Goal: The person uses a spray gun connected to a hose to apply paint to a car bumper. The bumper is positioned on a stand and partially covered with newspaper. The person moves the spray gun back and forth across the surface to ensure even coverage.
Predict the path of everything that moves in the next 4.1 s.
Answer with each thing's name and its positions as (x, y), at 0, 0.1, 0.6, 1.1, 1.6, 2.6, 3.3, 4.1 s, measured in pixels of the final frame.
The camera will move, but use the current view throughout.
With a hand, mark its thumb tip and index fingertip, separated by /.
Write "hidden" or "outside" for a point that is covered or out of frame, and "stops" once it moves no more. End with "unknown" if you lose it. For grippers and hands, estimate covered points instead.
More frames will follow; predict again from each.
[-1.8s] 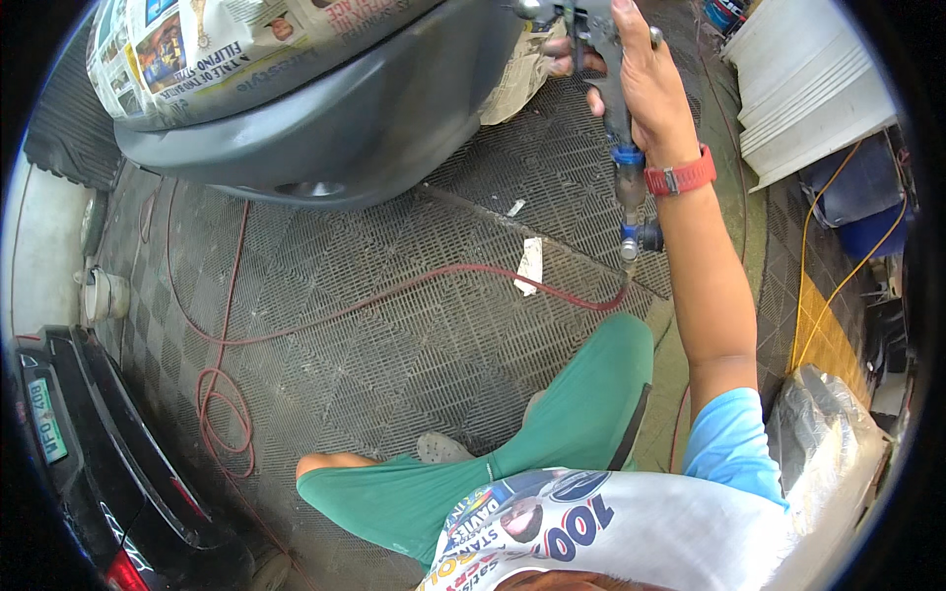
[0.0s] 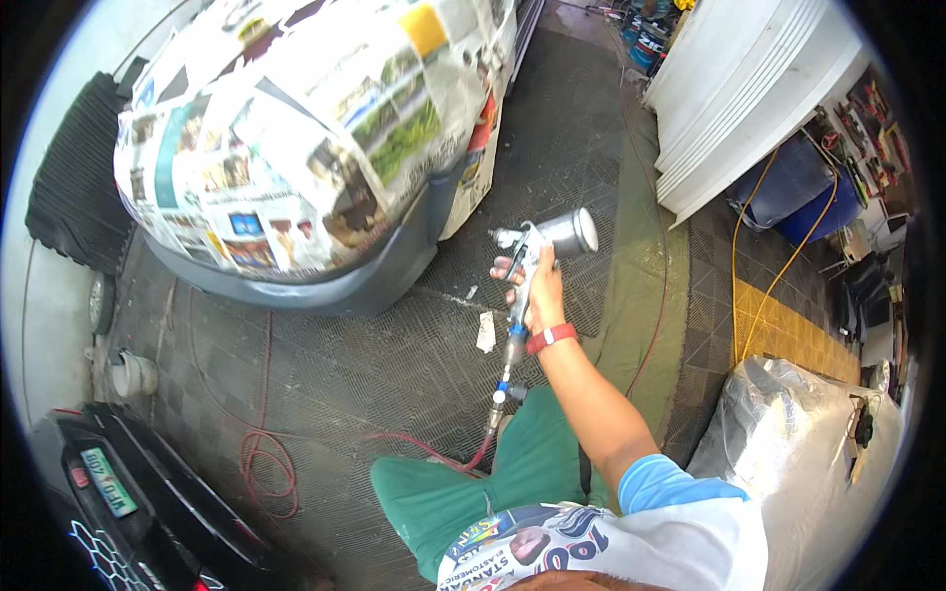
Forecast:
metal paint spray gun with cup: (532, 242) (537, 246) (576, 262) (560, 417) (541, 462) (605, 290) (581, 267) (528, 268)
left hand: (433, 480)/(426, 465) (433, 488)/(425, 473) (419, 531)/(412, 514) outside outside (571, 577)/(576, 573) (589, 573)/(598, 570) (574, 577)/(580, 576)
right hand: (545, 252)/(510, 256) (548, 252)/(511, 256) (589, 265)/(542, 266) (634, 324)/(582, 306) (624, 348)/(569, 321) (627, 284)/(585, 281) (596, 267)/(557, 275) (539, 265)/(508, 281)

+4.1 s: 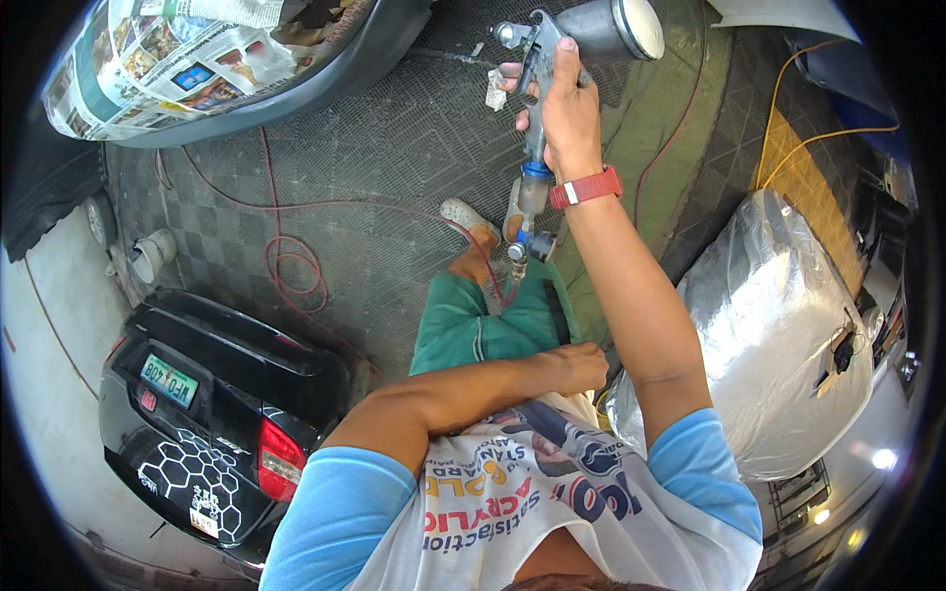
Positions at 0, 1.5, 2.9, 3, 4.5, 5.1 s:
metal paint spray gun with cup: (550, 38) (516, 4) (477, 31) (452, 44) (400, 99) (480, 22)
left hand: (573, 380)/(579, 380) (381, 228)/(365, 224) (409, 185)/(394, 178) (419, 171)/(405, 159) (409, 172)/(393, 163) (406, 182)/(390, 180)
right hand: (566, 38)/(523, 49) outside (484, 15)/(452, 17) (462, 34)/(433, 37) (412, 109)/(399, 103) (488, 28)/(472, 27)

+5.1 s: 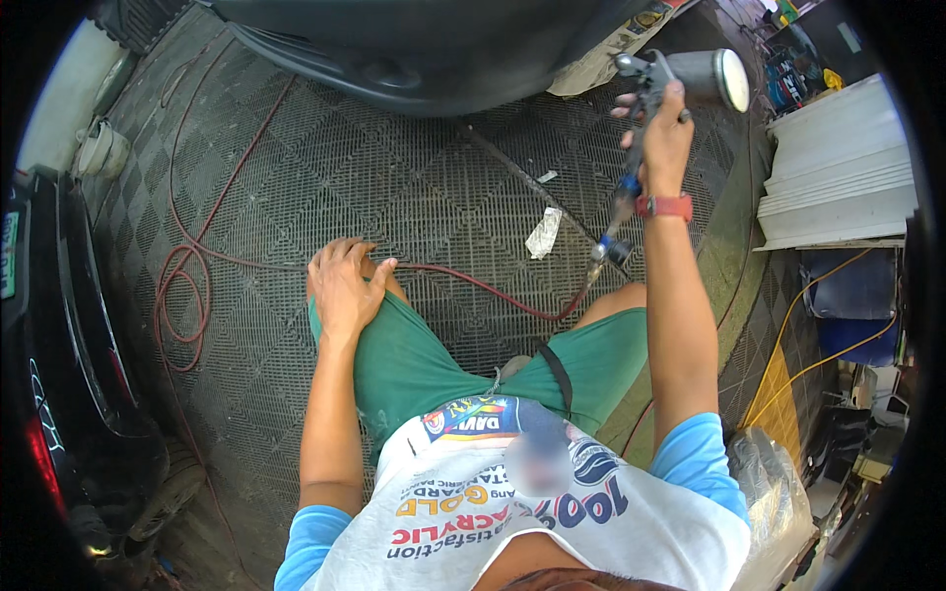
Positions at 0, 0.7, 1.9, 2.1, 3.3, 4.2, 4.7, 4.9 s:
metal paint spray gun with cup: (661, 77) (636, 103) (595, 116) (493, 157) (558, 134) (520, 162) (587, 124) (605, 112)
red air hose: (429, 269) (429, 269) (429, 269) (429, 269) (429, 269) (399, 395) (442, 352) (439, 380)
left hand: (390, 262)/(368, 247) (396, 260)/(376, 246) (388, 264)/(367, 253) (390, 260)/(370, 251) (506, 352)/(522, 305) (392, 381)/(353, 361) (439, 352)/(423, 349) (435, 373)/(421, 369)
right hand: (674, 83)/(637, 85) (639, 111)/(612, 112) (578, 135)/(583, 117) (481, 186)/(489, 175) (573, 139)/(543, 141) (526, 166)/(503, 160) (597, 123)/(584, 114) (623, 97)/(596, 98)

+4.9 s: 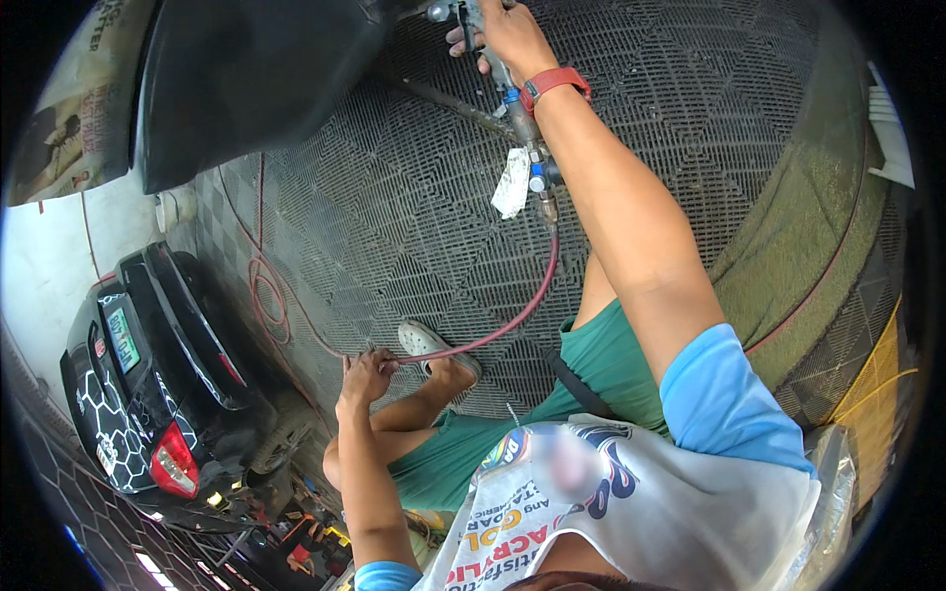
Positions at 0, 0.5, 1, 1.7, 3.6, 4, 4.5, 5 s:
metal paint spray gun with cup: (470, 18) outside outside outside hidden outside outside outside
red air hose: (414, 359) (401, 338) (391, 210) (412, 184) (481, 206) (549, 267) (522, 318) (512, 329)
left hand: (392, 362)/(387, 355) (371, 335)/(365, 331) (480, 208)/(477, 197) (527, 192)/(528, 180) (558, 178)/(543, 177) (534, 283)/(522, 281) (498, 347)/(486, 330) (497, 348)/(486, 341)
right hand: outside/(448, 6) outside/(446, 0) (348, 18)/outside outside unknown

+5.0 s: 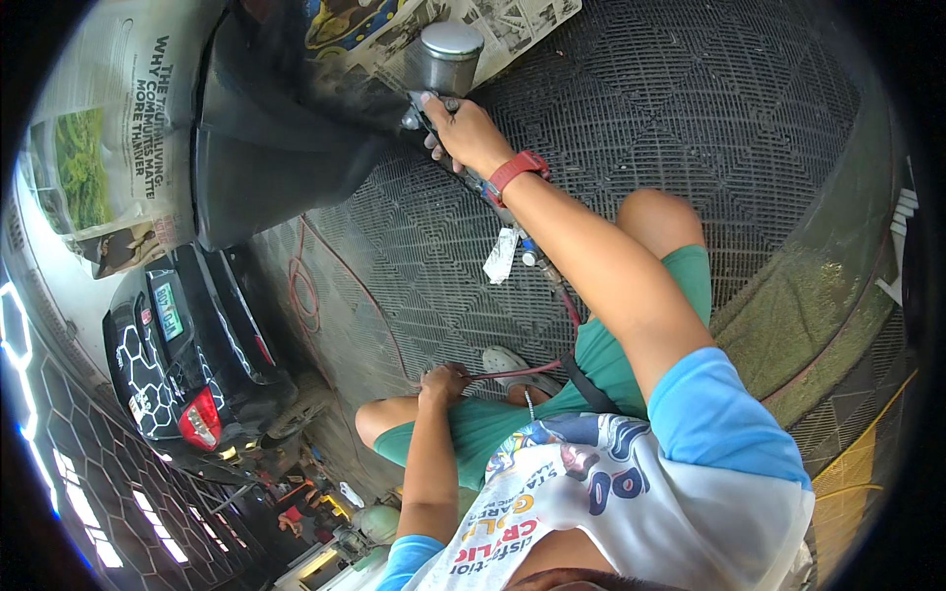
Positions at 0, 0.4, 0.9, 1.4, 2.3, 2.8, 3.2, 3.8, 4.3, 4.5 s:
metal paint spray gun with cup: (432, 89) (365, 1) (256, 6) (160, 221) (177, 252) (236, 318) (271, 249) (285, 302) (374, 238) (343, 267)
red air hose: (476, 377) (488, 347) (491, 331) (445, 340) (449, 280) (432, 286) (426, 282) (405, 288) (401, 290) (392, 302)
left hand: (469, 385)/(464, 376) (481, 354)/(475, 349) (477, 340)/(471, 333) (433, 352)/(428, 341) (433, 284)/(436, 280) (414, 288)/(416, 283) (409, 284)/(412, 278) (385, 282)/(382, 280) (383, 284)/(383, 282) (368, 286)/(370, 286)
right hand: (423, 100)/(428, 127) outside/(358, 21) outside/(273, 35) (143, 243)/(176, 206) (166, 288)/(224, 216) (237, 342)/(254, 301) (255, 276)/(301, 210) (291, 326)/(290, 285) (368, 255)/(389, 220) (344, 287)/(357, 256)

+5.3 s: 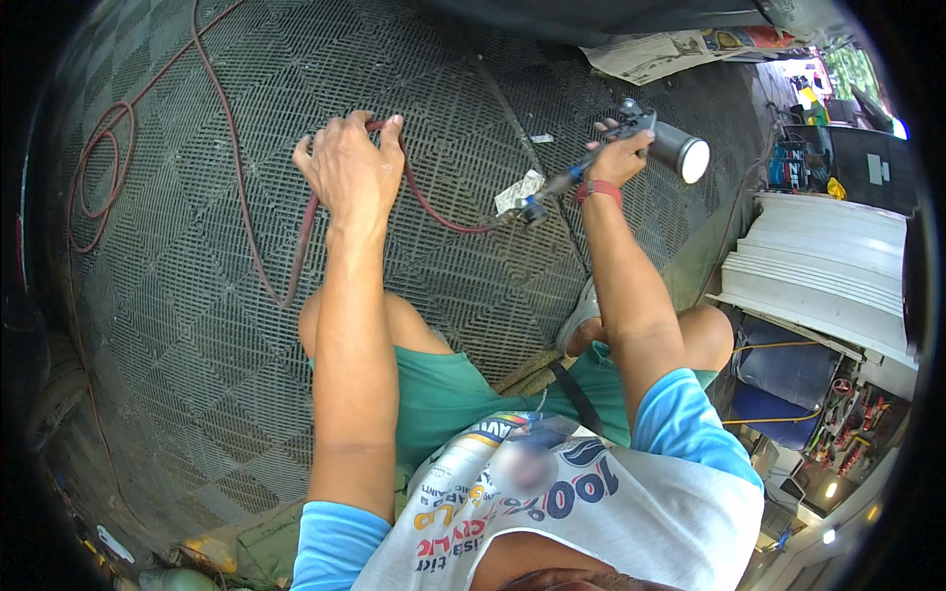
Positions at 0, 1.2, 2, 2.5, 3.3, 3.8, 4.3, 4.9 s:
metal paint spray gun with cup: (647, 130) (559, 101) (369, 13) (398, 36) outside (424, 24) outside outside
red air hose: (409, 177) (438, 206) (174, 237) (169, 139) (158, 78) (174, 70) (173, 68) (166, 56)
left hand: (396, 121)/(366, 118) (428, 212)/(400, 203) (258, 148)/(236, 159) (239, 66)/(226, 96) (140, 59)/(137, 75) (156, 52)/(155, 67) (153, 55)/(151, 68) (143, 48)/(141, 58)
right hand: (651, 130)/(626, 118) (539, 115)/(553, 97) (339, 26)/(370, 15) (360, 48)/(390, 32) outside (392, 28)/(407, 31) outside outside

